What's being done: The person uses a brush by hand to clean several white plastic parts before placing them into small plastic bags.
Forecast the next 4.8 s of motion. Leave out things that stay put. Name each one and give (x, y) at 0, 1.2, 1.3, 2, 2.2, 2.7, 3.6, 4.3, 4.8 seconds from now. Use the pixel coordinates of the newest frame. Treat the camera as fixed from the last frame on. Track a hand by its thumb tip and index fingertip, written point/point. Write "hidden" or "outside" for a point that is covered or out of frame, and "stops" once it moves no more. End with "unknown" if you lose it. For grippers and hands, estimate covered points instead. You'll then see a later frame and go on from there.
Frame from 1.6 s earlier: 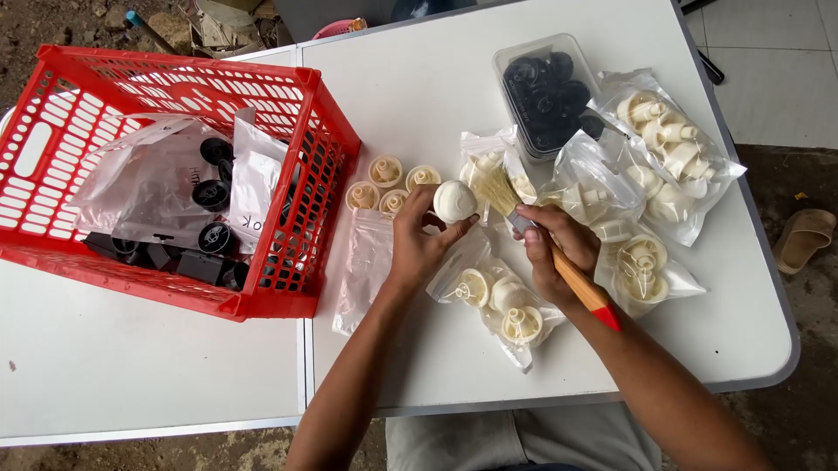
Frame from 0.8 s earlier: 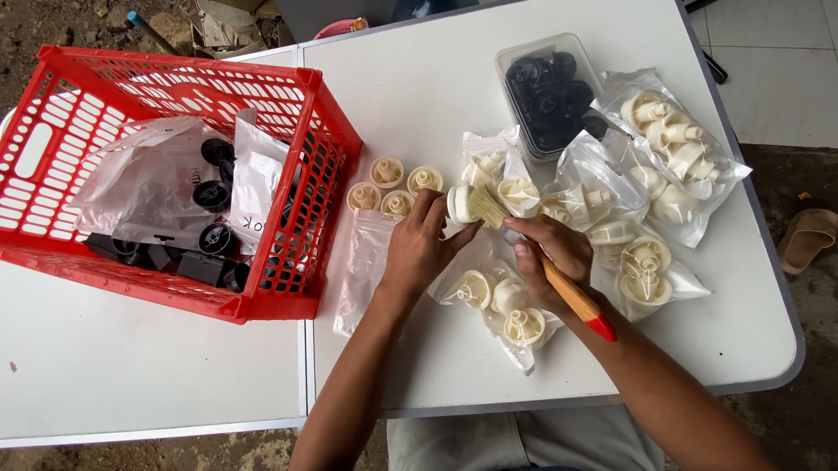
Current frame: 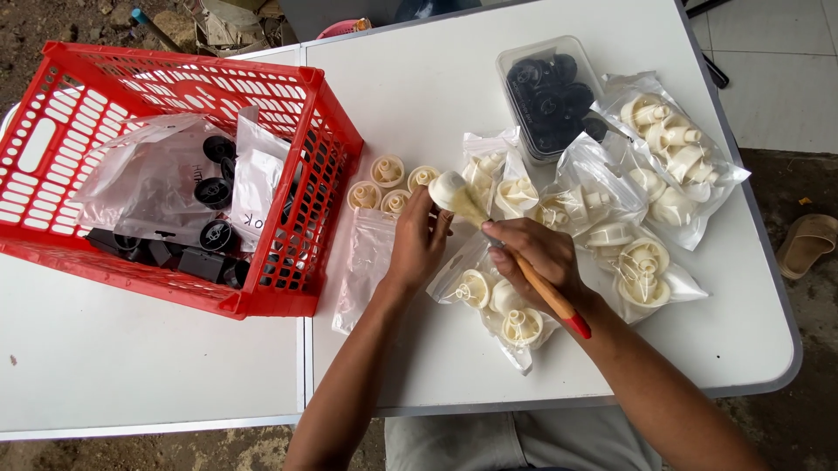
wooden paintbrush with red tip: (521, 264) (542, 262) (528, 264) (543, 250) (528, 274) (549, 270) (537, 243) (552, 256) (517, 243)
white round plastic part: (446, 191) (448, 201) (444, 201) (434, 207) (447, 212) (442, 221) (441, 206) (441, 195) (455, 195)
left hand: (450, 201)/(448, 203) (448, 210)/(459, 193) (437, 211)/(457, 209) (422, 209)/(440, 227) (433, 216)/(448, 229) (425, 225)/(438, 240) (459, 211)/(440, 228) (456, 204)/(424, 219) (472, 216)/(443, 184)
right hand: (490, 245)/(481, 230) (515, 240)/(497, 222) (498, 238)/(483, 227) (523, 220)/(503, 215) (496, 253)/(482, 242) (520, 239)/(496, 244) (516, 222)/(497, 209) (529, 222)/(508, 230) (488, 215)/(478, 206)

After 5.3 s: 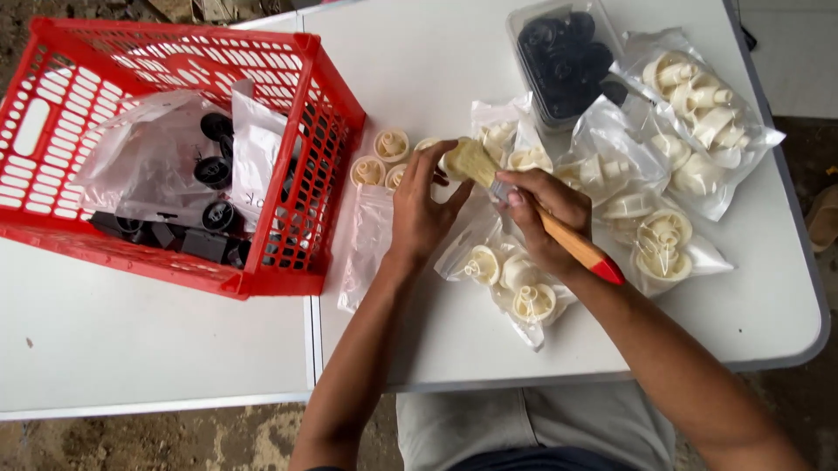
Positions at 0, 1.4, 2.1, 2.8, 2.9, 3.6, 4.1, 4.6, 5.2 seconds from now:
wooden paintbrush with red tip: (537, 215) (544, 223) (549, 190) (530, 204) (534, 197) (506, 200) (537, 189) (544, 179) (536, 155)
white round plastic part: (460, 161) (462, 164) (475, 171) (455, 159) (456, 163) (452, 154) (470, 170) (436, 145) (481, 169)
left hand: (468, 182)/(453, 141) (466, 185)/(453, 136) (481, 192)/(466, 143) (470, 183)/(444, 131) (471, 189)/(446, 134) (454, 182)/(436, 132) (480, 197)/(458, 149) (454, 164)/(418, 121) (484, 189)/(475, 137)
right hand: (514, 186)/(498, 177) (516, 190)/(498, 182) (515, 157)/(502, 161) (500, 169)/(488, 173) (504, 164)/(492, 169) (481, 169)/(477, 178) (509, 158)/(490, 160) (520, 164)/(510, 137) (483, 198)/(524, 151)

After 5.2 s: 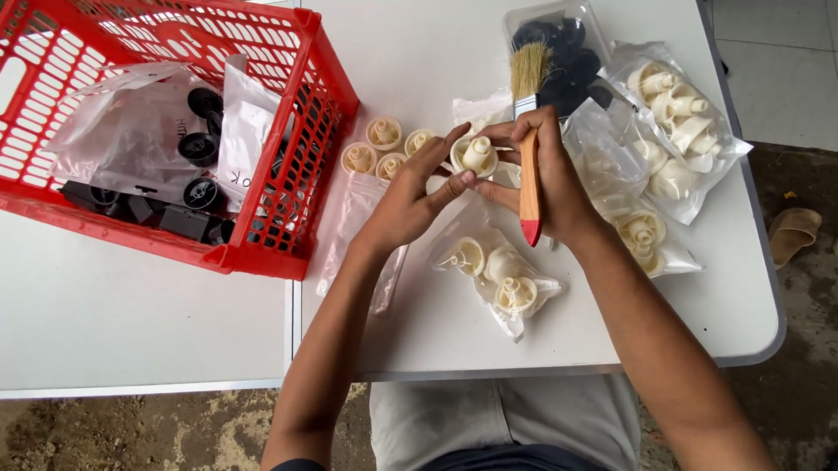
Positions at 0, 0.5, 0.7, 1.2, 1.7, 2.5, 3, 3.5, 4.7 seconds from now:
wooden paintbrush with red tip: (528, 144) (512, 153) (514, 157) (528, 152) (554, 140) (539, 143) (506, 147) (529, 120) (554, 114)
white round plastic part: (474, 156) (455, 167) (457, 170) (472, 164) (500, 151) (485, 182) (476, 176) (466, 169) (467, 140)
small clear plastic bag: (356, 233) (369, 231) (370, 226) (396, 191) (396, 185) (421, 188) (428, 178) (460, 166) (472, 138)
left hand: (476, 175)/(470, 125) (424, 215)/(354, 171) (428, 215)/(350, 166) (443, 205)/(369, 128) (499, 204)/(464, 110) (502, 210)/(489, 139) (505, 217)/(507, 146) (465, 189)/(460, 149) (479, 146)/(480, 130)
right hand: (474, 185)/(517, 139) (465, 188)/(502, 147) (465, 190)/(503, 151) (471, 188)/(516, 147) (500, 182)/(545, 132) (494, 196)/(525, 136) (492, 121)/(494, 136) (482, 158)/(513, 116) (486, 132)/(539, 107)

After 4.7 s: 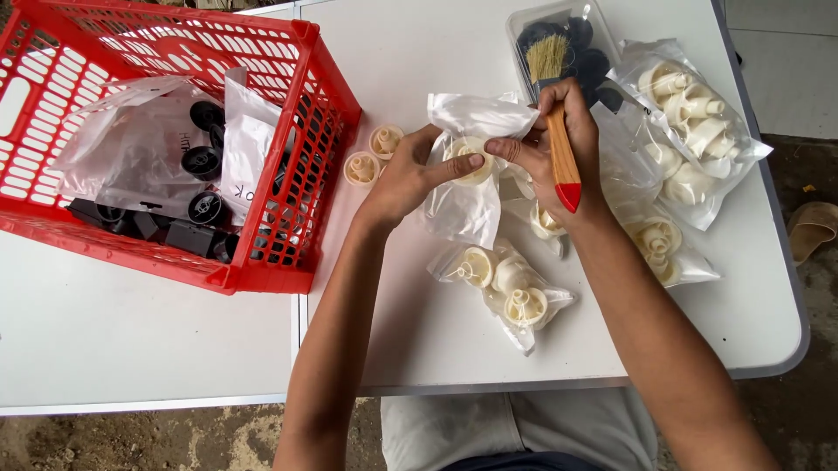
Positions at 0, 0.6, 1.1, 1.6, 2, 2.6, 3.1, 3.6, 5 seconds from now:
wooden paintbrush with red tip: (558, 124) (565, 121) (554, 132) (524, 146) (517, 155) (542, 166) (540, 175) (547, 213) (556, 201)
white round plastic part: (467, 160) (469, 151) (460, 166) (440, 179) (453, 196) (453, 196) (453, 196) hidden hidden
small clear plastic bag: (471, 164) (472, 140) (460, 149) (418, 145) (437, 153) stops
white round plastic part: (396, 175) (396, 175) (396, 175) (396, 175) (396, 175) (364, 146) (441, 154) (438, 170) (446, 170)
left hand: (481, 158)/(482, 141) (481, 173)/(477, 135) (480, 170)/(459, 115) (436, 134)/(412, 120) (386, 155)/(377, 139) (386, 157)/(355, 134) (460, 173)/(421, 122) (448, 185)/(426, 142) (446, 193)/(437, 149)
right hand: (488, 143)/(542, 117) (494, 139)/(554, 107) (487, 145)/(541, 119) (469, 156)/(513, 132) (484, 178)/(507, 150) (514, 137)/(494, 123) (501, 174)/(506, 143) (507, 206)/(500, 187) (517, 197)/(503, 187)

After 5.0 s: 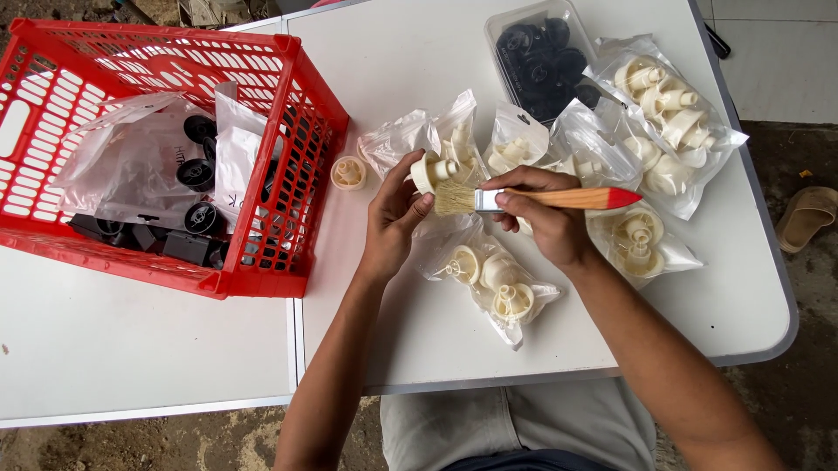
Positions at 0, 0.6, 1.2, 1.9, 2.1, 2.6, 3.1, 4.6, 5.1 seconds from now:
wooden paintbrush with red tip: (537, 199) (517, 213) (546, 187) (525, 219) (548, 204) (524, 206) (529, 202) (500, 230) (541, 203)
white round plastic part: (431, 173) (431, 178) (444, 216) (438, 186) (421, 175) (438, 190) (439, 185) (432, 179) (446, 199)
left hand: (432, 195)/(421, 153) (415, 184)/(418, 155) (429, 200)/(453, 180) (427, 190)/(430, 165) (401, 174)/(407, 147) (412, 184)/(427, 162) (436, 191)/(434, 165) (424, 191)/(423, 153) (430, 195)/(444, 165)
right hand: (499, 197)/(485, 187) (479, 209)/(468, 196) (504, 200)/(493, 196) (479, 217)/(465, 220) (510, 192)/(493, 187) (488, 197)/(475, 202) (486, 200)/(474, 208) (470, 213)/(462, 210) (502, 190)/(489, 191)

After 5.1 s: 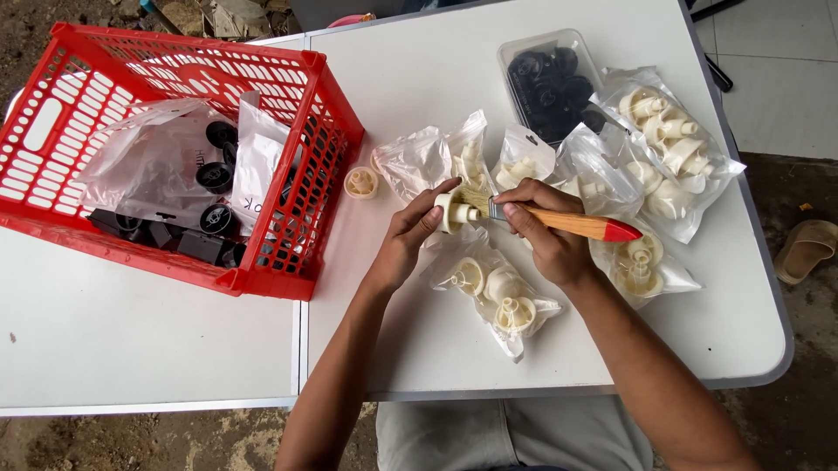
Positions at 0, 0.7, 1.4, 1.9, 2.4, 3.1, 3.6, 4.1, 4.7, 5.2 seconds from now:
wooden paintbrush with red tip: (546, 218) (543, 229) (505, 240) (495, 249) (488, 238) (504, 249) (540, 238) (532, 185) (565, 118) (577, 130)
small clear plastic bag: (416, 167) (416, 167) (416, 167) (416, 167) (416, 167) (416, 167) (416, 167) (416, 167) (421, 159) (443, 154)
white round plastic part: (454, 211) (438, 189) (428, 184) (420, 180) (422, 172) (422, 182) (431, 191) (453, 195) (504, 126) (517, 135)
left hand: (440, 206)/(454, 178) (426, 192)/(426, 164) (411, 190)/(418, 197) (401, 183)/(408, 166) (412, 186)/(404, 163) (404, 190)/(419, 181) (410, 189)/(424, 177) (455, 206)/(454, 184) (458, 169)/(381, 135) (474, 158)/(407, 93)
right hand: (510, 204)/(497, 205) (506, 210)/(494, 211) (483, 221)/(472, 220) (470, 231)/(463, 228) (466, 228)/(456, 223) (476, 229)/(464, 228) (517, 211)/(498, 211) (479, 206)/(509, 181) (508, 136)/(546, 110) (524, 138)/(564, 122)

